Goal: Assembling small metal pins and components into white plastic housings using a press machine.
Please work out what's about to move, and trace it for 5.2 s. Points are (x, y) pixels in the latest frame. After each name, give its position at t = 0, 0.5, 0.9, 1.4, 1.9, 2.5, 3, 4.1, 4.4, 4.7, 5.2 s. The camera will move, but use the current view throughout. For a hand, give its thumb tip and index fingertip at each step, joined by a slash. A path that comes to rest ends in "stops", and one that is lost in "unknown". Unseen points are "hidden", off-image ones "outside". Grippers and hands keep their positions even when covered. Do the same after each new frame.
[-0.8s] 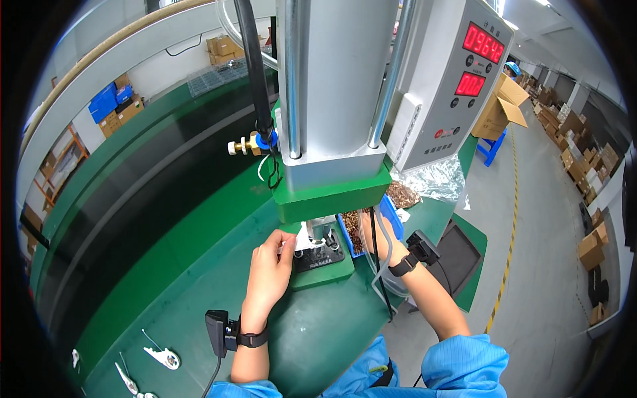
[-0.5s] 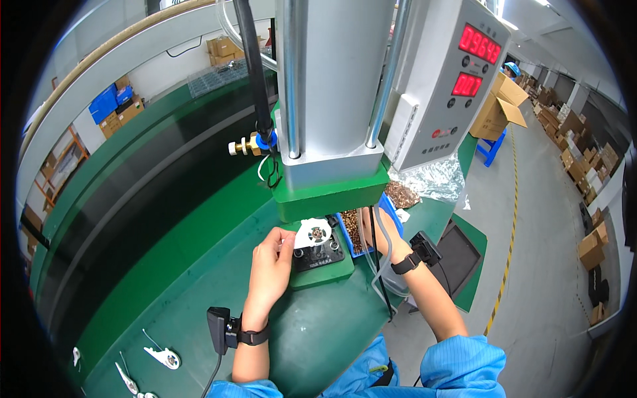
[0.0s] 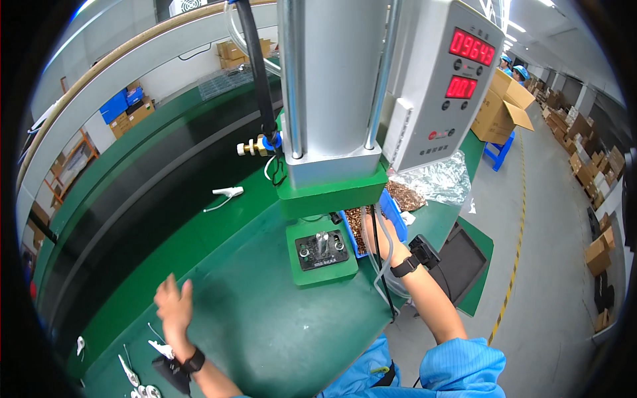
white plastic housing with wire: (162, 349) (211, 318) (269, 311) (326, 241) (330, 240) (323, 239) (308, 237) (314, 230) (307, 240) (301, 240) (230, 201)
left hand: (177, 283)/(157, 276) (205, 306)/(192, 292) (258, 295)/(257, 271) (294, 231)/(292, 224) (305, 235)/(298, 241) (297, 237)/(300, 235) (295, 239)/(298, 239) (293, 240)/(292, 243) (293, 237)/(292, 240) (293, 240)/(291, 244) (238, 212)/(243, 213)
right hand: (361, 227)/(363, 226) (368, 221)/(368, 220) (383, 233)/(386, 228) (387, 239)/(390, 233) (390, 248)/(394, 242) (387, 244)/(387, 240) (377, 242)/(374, 236) (383, 247)/(388, 236) (371, 231)/(369, 219) (358, 232)/(358, 225) (363, 225)/(364, 221)

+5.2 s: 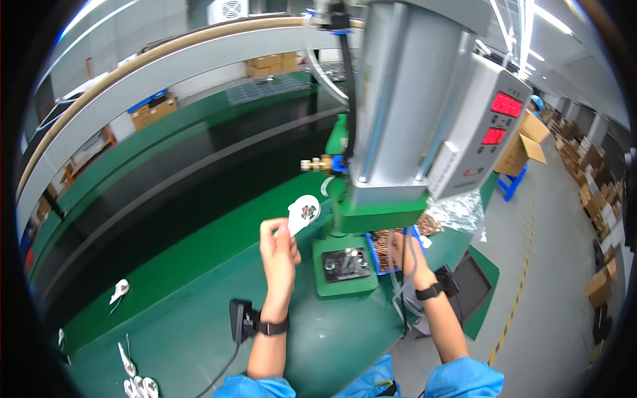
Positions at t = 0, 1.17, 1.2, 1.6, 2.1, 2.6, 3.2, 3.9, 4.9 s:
white plastic housing with wire: (304, 212) (314, 195) (314, 195) (314, 195) (314, 195) hidden hidden hidden hidden
white plastic housing with wire: (120, 290) (334, 248) (345, 248) (357, 250) (357, 252) (350, 255) stops
left hand: (278, 222)/(283, 223) (303, 249)/(302, 246) (324, 247)/(322, 243) (334, 249)/(336, 236) (333, 247)/(336, 236) (331, 253)/(331, 251) stops
right hand: (385, 245)/(387, 241) (406, 259)/(405, 253) (407, 260)/(406, 254) (413, 261)/(413, 256) (398, 270)/(397, 266) (402, 261)/(400, 256) (357, 247)/(355, 242) (351, 253)/(348, 241) (383, 253)/(386, 244)

